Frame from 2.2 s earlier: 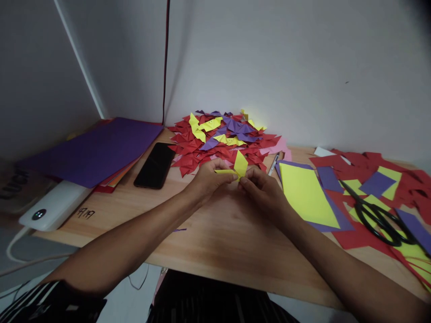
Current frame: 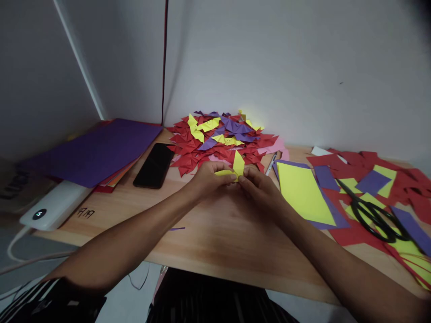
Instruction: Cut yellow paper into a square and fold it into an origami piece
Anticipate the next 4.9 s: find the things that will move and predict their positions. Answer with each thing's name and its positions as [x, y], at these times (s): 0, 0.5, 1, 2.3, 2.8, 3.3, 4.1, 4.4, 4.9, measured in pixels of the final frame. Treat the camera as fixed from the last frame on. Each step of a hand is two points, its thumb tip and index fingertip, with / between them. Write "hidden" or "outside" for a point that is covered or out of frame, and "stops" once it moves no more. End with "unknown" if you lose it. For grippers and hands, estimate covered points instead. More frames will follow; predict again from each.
folded yellow origami paper: [236, 169] [235, 169] [232, 171] [234, 171] [231, 176] [231, 172] [231, 174] [232, 176] [236, 171]
left hand: [238, 178]/[234, 178] [239, 177]/[238, 178] [236, 177]/[236, 178] [241, 176]/[235, 180] [244, 179]/[235, 185] [241, 176]/[231, 180] [241, 175]/[232, 182] [238, 177]/[225, 186] [246, 185]/[237, 180]
right hand: [238, 178]/[243, 187] [239, 178]/[243, 187] [238, 179]/[242, 190] [236, 180]/[237, 190] [239, 182]/[235, 191] [235, 179]/[236, 189] [236, 182]/[237, 191] [238, 183]/[246, 194] [239, 177]/[238, 183]

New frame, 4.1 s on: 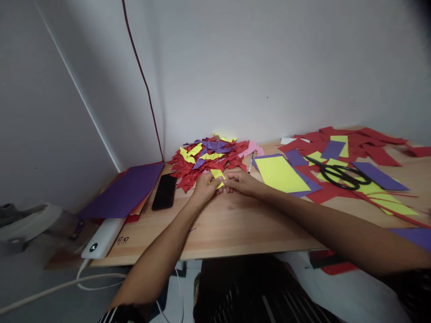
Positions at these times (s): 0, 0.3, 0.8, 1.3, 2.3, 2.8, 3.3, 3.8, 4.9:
folded yellow origami paper: [219, 179] [220, 180] [220, 175] [219, 180] [220, 179] [223, 182] [227, 187] [219, 177] [218, 176]
left hand: [225, 177]/[222, 185] [225, 180]/[218, 189] [228, 182]/[224, 181] [227, 179]/[226, 185] [226, 177]/[225, 184] [230, 183]/[230, 187] [234, 191]/[231, 196] [226, 178]/[227, 185] [225, 176]/[226, 183]

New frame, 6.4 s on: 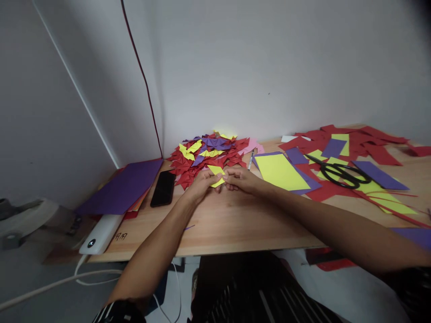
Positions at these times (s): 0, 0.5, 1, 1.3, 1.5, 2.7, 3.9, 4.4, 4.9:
right hand: [222, 178]/[228, 184] [222, 176]/[228, 184] [222, 176]/[228, 183] [222, 177]/[228, 184] [223, 180]/[228, 186] [222, 180]/[228, 186] [226, 170]/[227, 165] [227, 176]/[224, 176] [227, 176]/[225, 177]

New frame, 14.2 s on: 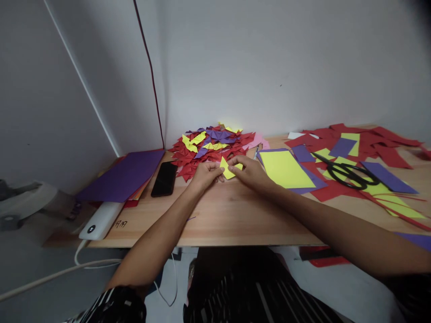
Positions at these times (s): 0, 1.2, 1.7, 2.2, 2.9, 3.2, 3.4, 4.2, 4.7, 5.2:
left hand: [227, 169]/[224, 175] [224, 170]/[222, 166] [223, 168]/[222, 165] [223, 168]/[223, 166] [227, 169]/[223, 165] [228, 169]/[224, 166] [229, 171]/[226, 168] [220, 164]/[223, 168] [222, 164]/[225, 171] [225, 167]/[225, 172]

